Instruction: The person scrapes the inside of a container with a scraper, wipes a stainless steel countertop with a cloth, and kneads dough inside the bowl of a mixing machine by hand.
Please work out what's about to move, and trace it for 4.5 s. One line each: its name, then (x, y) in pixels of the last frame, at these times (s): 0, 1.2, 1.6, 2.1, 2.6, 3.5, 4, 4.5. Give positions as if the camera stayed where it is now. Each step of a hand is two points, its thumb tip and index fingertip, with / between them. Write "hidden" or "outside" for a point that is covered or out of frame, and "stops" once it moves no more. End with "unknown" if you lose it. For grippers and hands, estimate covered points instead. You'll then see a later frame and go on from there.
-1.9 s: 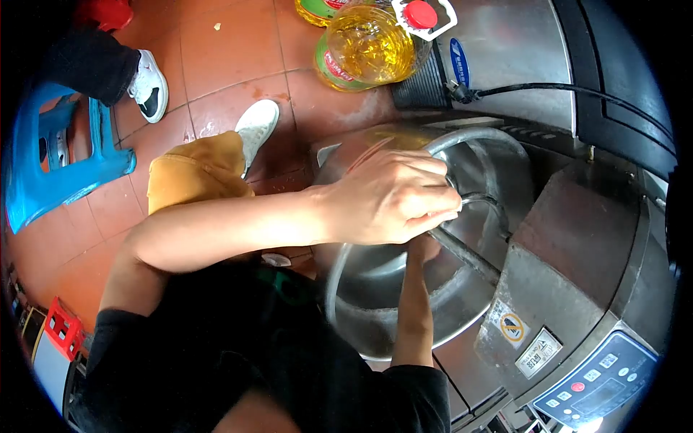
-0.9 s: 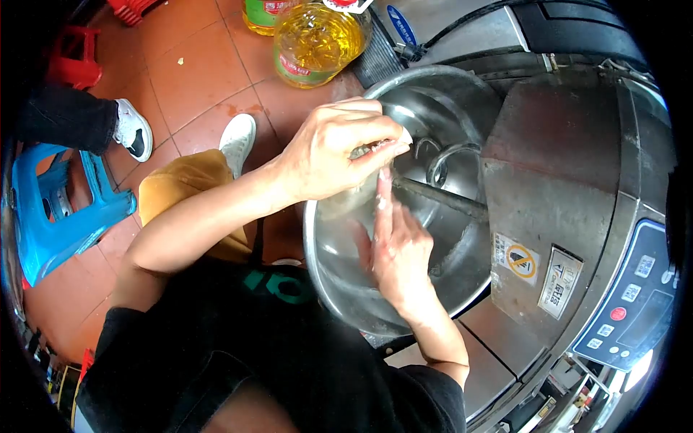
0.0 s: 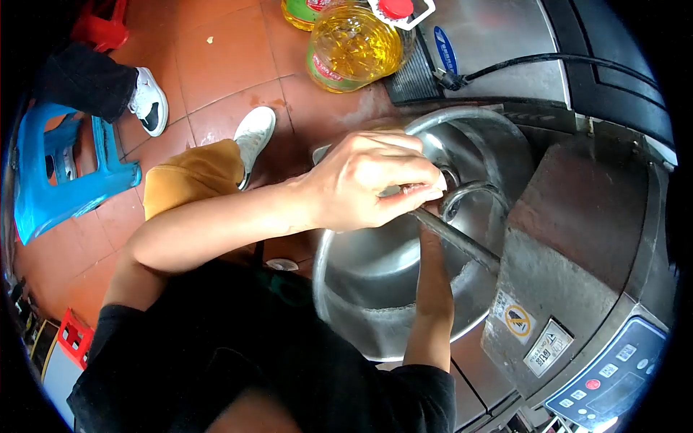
left hand: (429, 192)/(440, 183) (428, 199)/(435, 190) (427, 204)/(426, 197) (429, 197)/(429, 189) (431, 196)/(433, 191) (432, 194)/(441, 183) (431, 194)/(440, 184) (431, 193)/(432, 188)
right hand: (427, 180)/(435, 173) (432, 148)/(438, 143) (435, 161)/(442, 156) (433, 162)/(439, 158) (427, 148)/(433, 145) (437, 174)/(455, 173) (431, 177)/(453, 169) (434, 176)/(448, 171)

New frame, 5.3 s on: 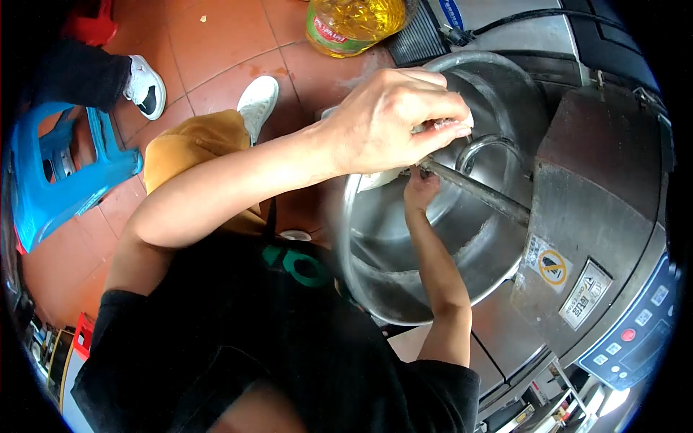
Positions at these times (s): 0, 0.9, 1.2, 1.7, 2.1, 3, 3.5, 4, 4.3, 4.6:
lump of white dough: (377, 180) (377, 180) (377, 180) (377, 180) (377, 180) (375, 178) (374, 177) (379, 176) (381, 176) (395, 182)
right hand: (413, 165)/(421, 159) (406, 167)/(421, 162) (428, 172)/(438, 163) (446, 198)/(442, 197) (442, 153)/(438, 143) (424, 122)/(428, 118) (386, 176)/(393, 148) (409, 107)/(419, 101) (352, 191)/(360, 165) (430, 187)/(454, 150)

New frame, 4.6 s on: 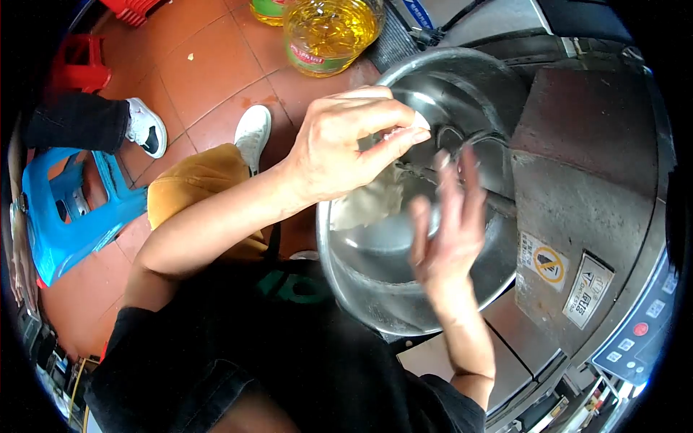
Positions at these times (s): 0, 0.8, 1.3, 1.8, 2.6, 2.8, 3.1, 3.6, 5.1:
right hand: (407, 197)/(425, 156) (409, 127)/(412, 118) (383, 141)/(384, 129) (414, 212)/(411, 200) (404, 187)/(404, 179) (398, 191)/(397, 184) (426, 191)/(433, 177) (409, 168)/(413, 163) (415, 187)/(417, 188)

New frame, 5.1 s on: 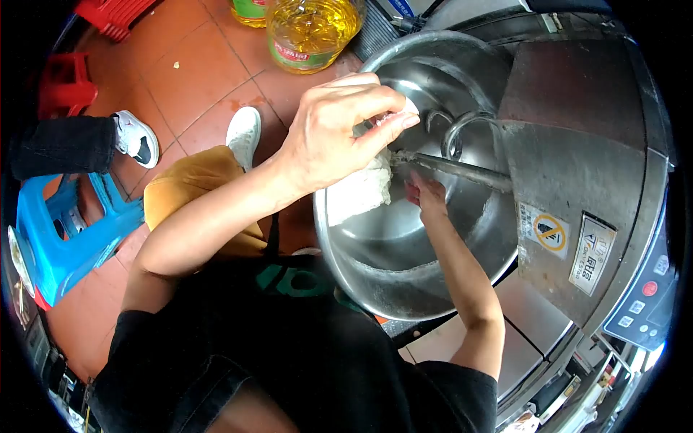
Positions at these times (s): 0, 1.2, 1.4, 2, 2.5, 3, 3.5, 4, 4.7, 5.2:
right hand: (410, 174)/(412, 174) (406, 180)/(407, 180) (405, 190)/(405, 176) (408, 158)/(411, 148) (404, 120)/(406, 110) (394, 128)/(397, 116) (398, 125)/(400, 111) (397, 124)/(399, 109) (402, 123)/(403, 106) (403, 124)/(404, 106)

